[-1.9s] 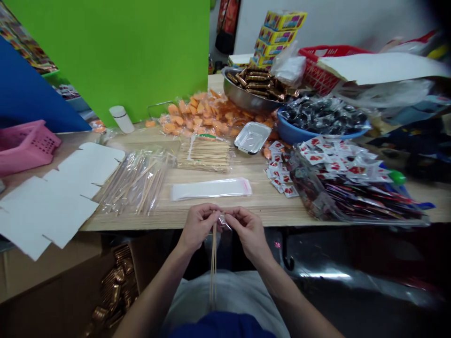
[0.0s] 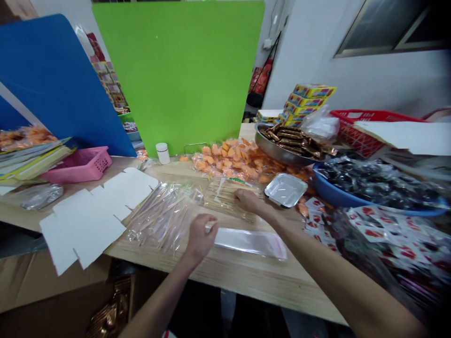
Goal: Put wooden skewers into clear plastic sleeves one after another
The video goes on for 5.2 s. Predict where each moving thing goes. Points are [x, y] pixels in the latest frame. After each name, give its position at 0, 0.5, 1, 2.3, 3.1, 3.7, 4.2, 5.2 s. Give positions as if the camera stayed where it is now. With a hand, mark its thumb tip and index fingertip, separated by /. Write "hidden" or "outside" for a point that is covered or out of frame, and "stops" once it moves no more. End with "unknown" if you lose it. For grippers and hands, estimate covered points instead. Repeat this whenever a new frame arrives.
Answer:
small bunch of wooden skewers: hidden [251, 222] [275, 250] [268, 241] [264, 241] [268, 258] [288, 269] hidden
clear plastic sleeve: [243, 241] [243, 241] [243, 241] [243, 241] [244, 241] [245, 262] [261, 279] [264, 296]
left hand: [216, 224]/[219, 221] [247, 216]/[247, 222] [279, 243]/[280, 250] [306, 303]/[294, 268] [213, 233]/[215, 237] [241, 238]/[241, 238] [267, 277]/[268, 294] [293, 317]/[286, 277]
right hand: [239, 200]/[237, 202] [261, 231]/[267, 237] [289, 258]/[295, 265] [274, 242]/[272, 244] [276, 241]/[278, 247] [283, 258]/[285, 265] [319, 245]/[298, 234] [284, 273]/[291, 281]

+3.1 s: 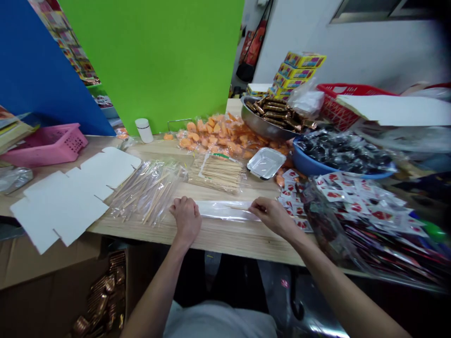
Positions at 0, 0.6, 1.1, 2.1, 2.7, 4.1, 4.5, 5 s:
small bunch of wooden skewers: [240, 209] [242, 222] [257, 228] hidden [212, 283] [216, 289] [221, 299] [203, 277]
clear plastic sleeve: [221, 210] [221, 227] [233, 239] [234, 252] [223, 282] [221, 291] [225, 300] [208, 272]
left hand: [195, 206]/[196, 209] [218, 207]/[219, 208] [239, 237]/[239, 250] [256, 264]/[255, 235] [250, 251]/[258, 262] [234, 237]/[231, 238] [226, 249]/[226, 250] [212, 229]/[210, 222]
right hand: [251, 209]/[252, 214] [255, 221]/[256, 227] [283, 206]/[268, 200] [253, 232]/[258, 237] [255, 246]/[250, 246] [236, 240]/[239, 246] [240, 252]/[236, 254] [225, 223]/[229, 225]

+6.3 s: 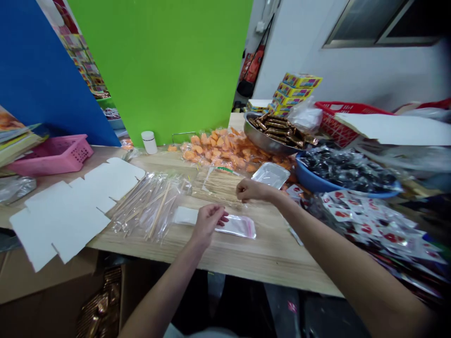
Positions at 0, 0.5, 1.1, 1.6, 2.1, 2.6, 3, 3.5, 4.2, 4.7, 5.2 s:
small bunch of wooden skewers: [229, 198] [243, 227] [246, 231] [270, 234] [243, 223] [228, 221] [247, 220] [252, 248] hidden hidden hidden
clear plastic sleeve: [224, 223] [224, 223] [224, 223] [224, 223] [224, 223] [214, 223] [224, 225] [227, 256] [248, 267] [244, 280] [246, 296]
left hand: [226, 207]/[227, 212] [241, 219]/[241, 226] [251, 227]/[251, 234] [270, 271]/[262, 244] [273, 272]/[261, 245] [195, 217]/[193, 219] [189, 215]/[190, 219] [252, 253]/[251, 269] [246, 254]/[244, 264] [251, 261]/[255, 259] [256, 287]/[267, 301]
right hand: [242, 198]/[241, 202] [250, 223]/[249, 231] [260, 235]/[262, 241] [286, 235]/[295, 241] [253, 226]/[256, 230] [239, 224]/[242, 231] [259, 223]/[264, 230] [257, 247]/[262, 252] [259, 244]/[258, 232] [255, 257]/[254, 260] [264, 281]/[256, 282]

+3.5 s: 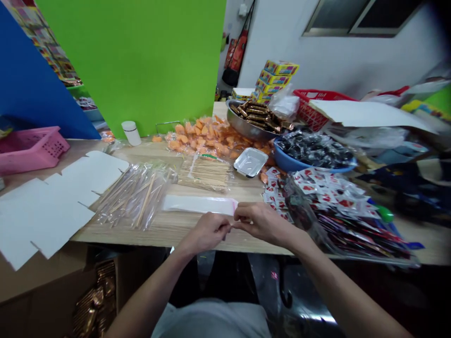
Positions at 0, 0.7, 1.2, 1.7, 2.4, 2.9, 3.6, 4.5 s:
small bunch of wooden skewers: [231, 223] hidden hidden hidden hidden [196, 276] [207, 285] [213, 285]
clear plastic sleeve: [204, 228] [221, 234] [219, 246] [219, 259] [219, 277] [202, 270] [212, 285] [217, 285]
left hand: [230, 227]/[230, 240] [225, 228]/[223, 236] [229, 234]/[234, 232] [234, 255]/[244, 265] [230, 257]/[234, 260] [224, 226]/[222, 229] [219, 228]/[219, 228] [225, 239]/[222, 251]
right hand: [235, 221]/[239, 225] [236, 218]/[236, 208] [233, 230]/[232, 232] [242, 249]/[234, 251] [247, 254]/[245, 256] [250, 263]/[249, 269] [222, 234]/[224, 232] [228, 242]/[227, 244]

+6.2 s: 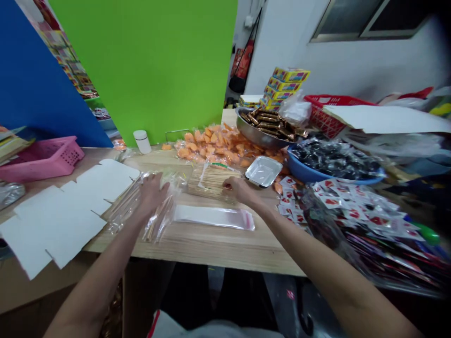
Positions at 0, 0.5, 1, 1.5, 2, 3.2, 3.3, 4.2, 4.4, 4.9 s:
small bunch of wooden skewers: hidden hidden hidden [228, 198] [231, 232] [266, 224] [268, 224] [222, 214] [222, 215] [252, 220]
clear plastic sleeve: [214, 217] [214, 217] [214, 217] [214, 217] [214, 217] [214, 217] [214, 217] [212, 216] [211, 218] [223, 221]
left hand: [167, 183]/[166, 177] [213, 214]/[215, 217] [227, 226]/[229, 233] [230, 211]/[231, 215] [220, 214]/[223, 224] [263, 261]/[254, 235] [265, 261]/[256, 234] [220, 228]/[219, 229] [190, 214]/[190, 217] [196, 209]/[195, 209]
right hand: [226, 191]/[225, 191] [233, 187]/[231, 190] [224, 190]/[222, 191] [243, 204]/[249, 214] [257, 257]/[266, 272] [285, 229]/[293, 237] [289, 227]/[298, 235] [237, 218]/[239, 223] [238, 218]/[240, 224] [269, 226]/[275, 234]

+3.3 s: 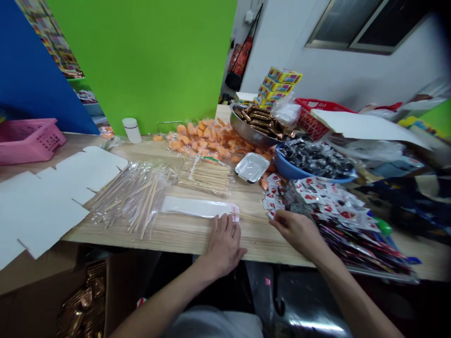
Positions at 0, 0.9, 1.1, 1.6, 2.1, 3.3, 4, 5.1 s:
small bunch of wooden skewers: [252, 217] [209, 207] [209, 208] [238, 212] [240, 229] hidden hidden [186, 297]
clear plastic sleeve: [201, 207] [198, 208] [198, 210] [211, 214] [225, 242] [237, 272] [238, 290] [211, 295]
left hand: [246, 250]/[240, 225] [207, 219]/[206, 220] [178, 206]/[177, 208] [184, 201]/[183, 201] [226, 236]/[223, 250] [236, 257]/[248, 261] [232, 279]/[241, 286] [225, 246]/[229, 247]
right hand: [271, 219]/[278, 226] [224, 211]/[225, 216] [225, 211]/[226, 216] [253, 218]/[257, 226] [254, 215]/[248, 215] [243, 250]/[238, 251] [254, 279]/[252, 286] [263, 289]/[261, 293]

